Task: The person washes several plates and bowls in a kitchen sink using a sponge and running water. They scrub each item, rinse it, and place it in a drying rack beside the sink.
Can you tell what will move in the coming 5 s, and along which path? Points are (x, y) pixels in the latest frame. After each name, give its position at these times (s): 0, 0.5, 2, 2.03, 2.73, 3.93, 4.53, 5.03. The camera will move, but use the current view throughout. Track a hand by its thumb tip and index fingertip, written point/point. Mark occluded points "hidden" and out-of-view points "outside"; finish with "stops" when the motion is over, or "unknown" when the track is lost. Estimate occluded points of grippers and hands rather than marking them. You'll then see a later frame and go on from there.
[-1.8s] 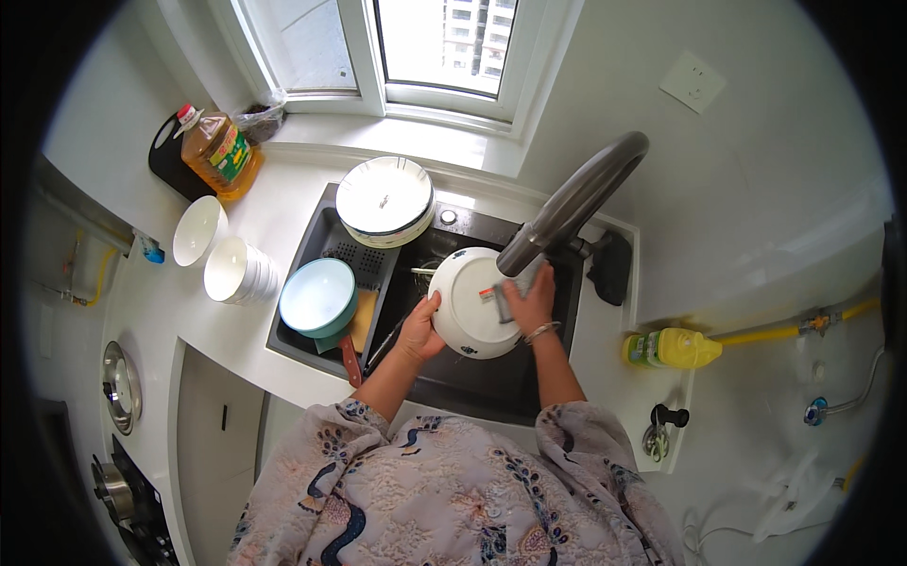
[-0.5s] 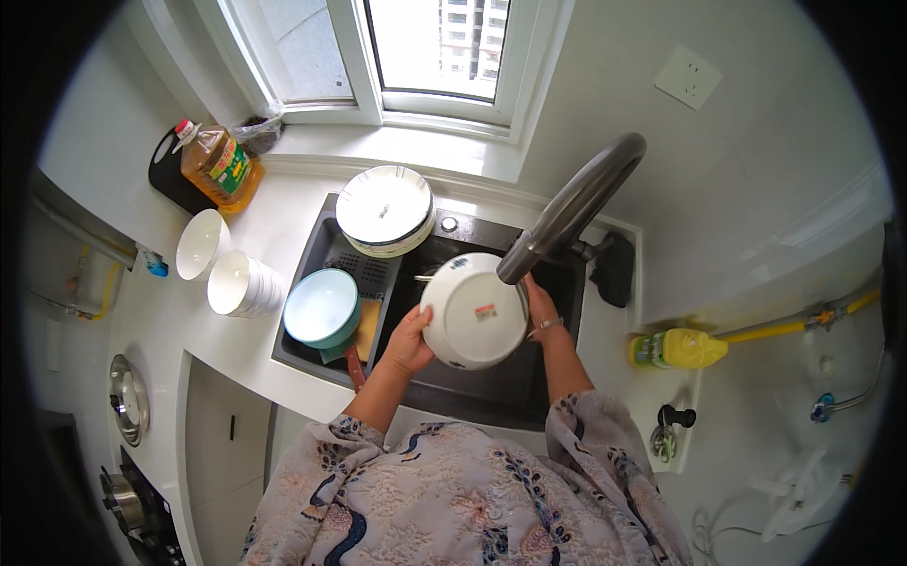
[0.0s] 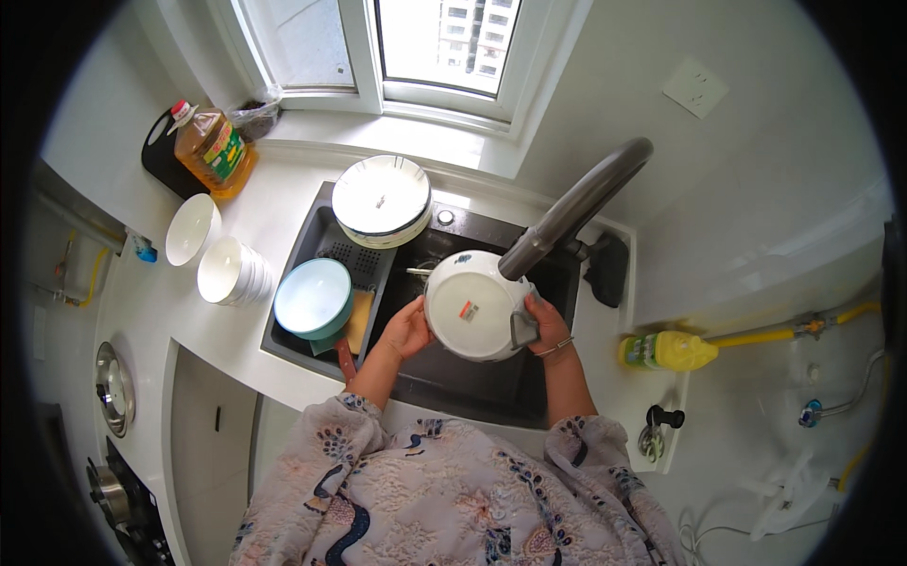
white plate with striped rim: (476, 306) (471, 309) (479, 302) (479, 302) (461, 307) (502, 310) (490, 279) (475, 282)
gray dishcloth: (523, 328) (487, 298) (522, 323) (518, 325) (469, 346) (544, 328) (514, 317) (489, 319)
left hand: (423, 296)/(444, 296) (439, 301)/(446, 303) (427, 294)/(451, 300) (426, 293)/(451, 299) (434, 317)/(450, 312) (475, 333)/(480, 328) (458, 307)/(459, 303) (445, 321)/(449, 325)
right hand: (530, 295)/(515, 291) (487, 273)/(502, 259) (527, 300)/(515, 299) (524, 302)/(513, 301) (466, 362)/(469, 344) (543, 314)/(550, 306) (529, 301)/(524, 293) (498, 304)/(496, 302)

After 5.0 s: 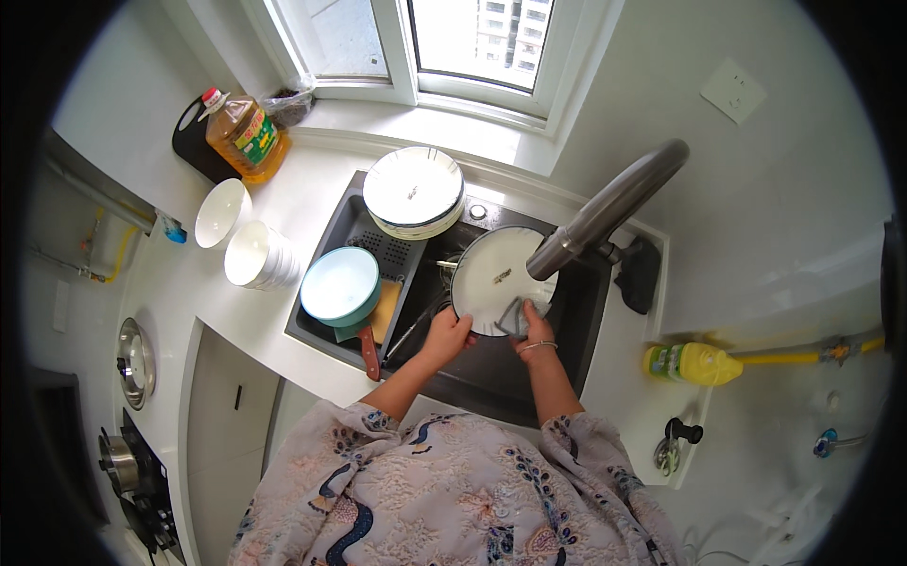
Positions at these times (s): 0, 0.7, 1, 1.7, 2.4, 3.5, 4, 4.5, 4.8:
white plate with striped rim: (503, 279) (480, 291) (475, 289) (443, 271) (412, 187) stops
gray dishcloth: (516, 317) (527, 307) (527, 310) (504, 341) (504, 341) (504, 341) hidden hidden hidden
left hand: (470, 317)/(474, 320) (440, 325)/(440, 323) (436, 325)/(435, 321) (408, 312)/(408, 306) (382, 207)/(384, 224) (444, 290)/(442, 270) (231, 351)/(236, 338) (145, 425)/(145, 417) (129, 409)/(130, 402)
right hand: (525, 302)/(524, 300) (529, 298)/(529, 290) (518, 317)/(527, 304) (480, 284)/(477, 293) (462, 202)/(461, 216) (478, 283)/(481, 274) (293, 325)/(294, 324) (155, 387)/(157, 385) (132, 375)/(130, 361)

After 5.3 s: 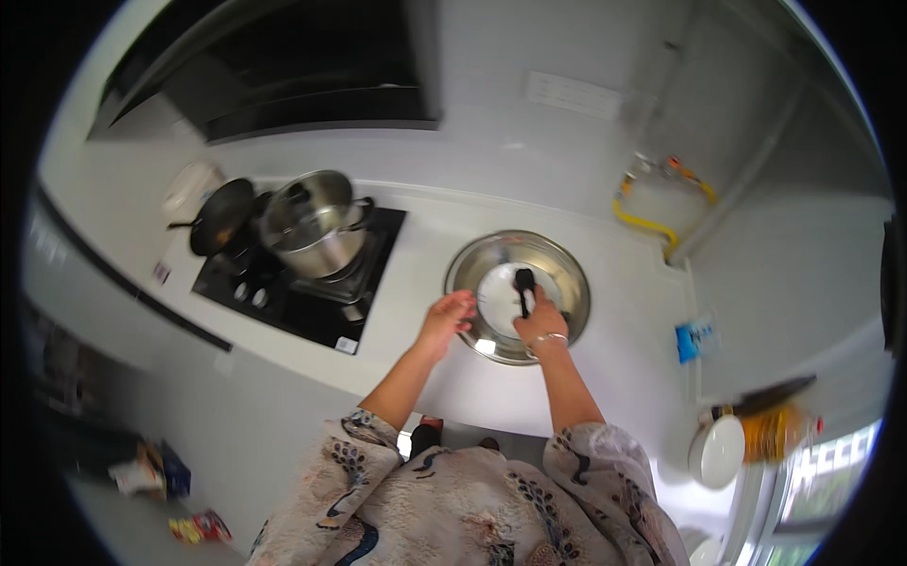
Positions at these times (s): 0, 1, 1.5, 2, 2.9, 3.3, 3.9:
glass lid with black handle: (519, 294) (607, 331) (607, 313) (556, 301) (545, 299) stops
white plate with blue-striped rim: (513, 299) (536, 317) (531, 307) (413, 294) (467, 363) (554, 514) outside
left hand: (464, 302)/(468, 293) (506, 307)/(503, 289) (491, 301)/(492, 296) (366, 316)/(368, 307) (407, 364)/(411, 354) (502, 490)/(511, 481) outside
right hand: (520, 320)/(540, 286) (611, 375)/(644, 348) (621, 358)/(652, 329) (576, 333)/(596, 295) (538, 373)/(528, 371) (585, 536)/(580, 533) outside

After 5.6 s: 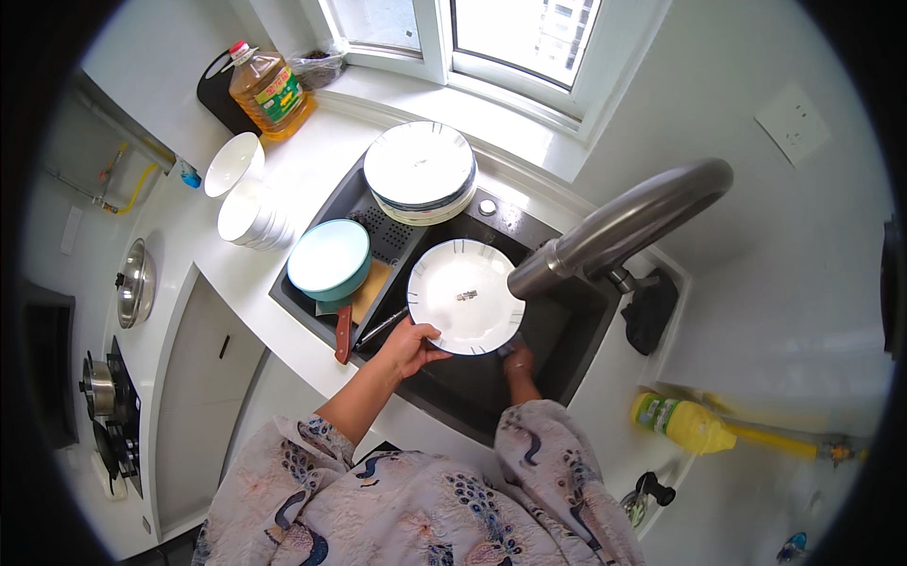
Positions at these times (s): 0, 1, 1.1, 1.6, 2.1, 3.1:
gray dishcloth: (509, 344) (516, 293) (537, 297) (547, 324) (529, 306) (524, 293)
white plate with blue-striped rim: (466, 296) (505, 329) (506, 315) (515, 302) (505, 279) (493, 321)
left hand: (437, 331)/(441, 310) (462, 335)/(478, 311) (461, 327)/(474, 305) (499, 338)/(502, 327) (470, 298)/(468, 278) (456, 316)/(478, 294)
right hand: (511, 340)/(510, 332) (529, 291)/(536, 269) (540, 291)/(548, 273) (550, 323)/(559, 318) (535, 305)/(540, 298) (521, 298)/(525, 283)

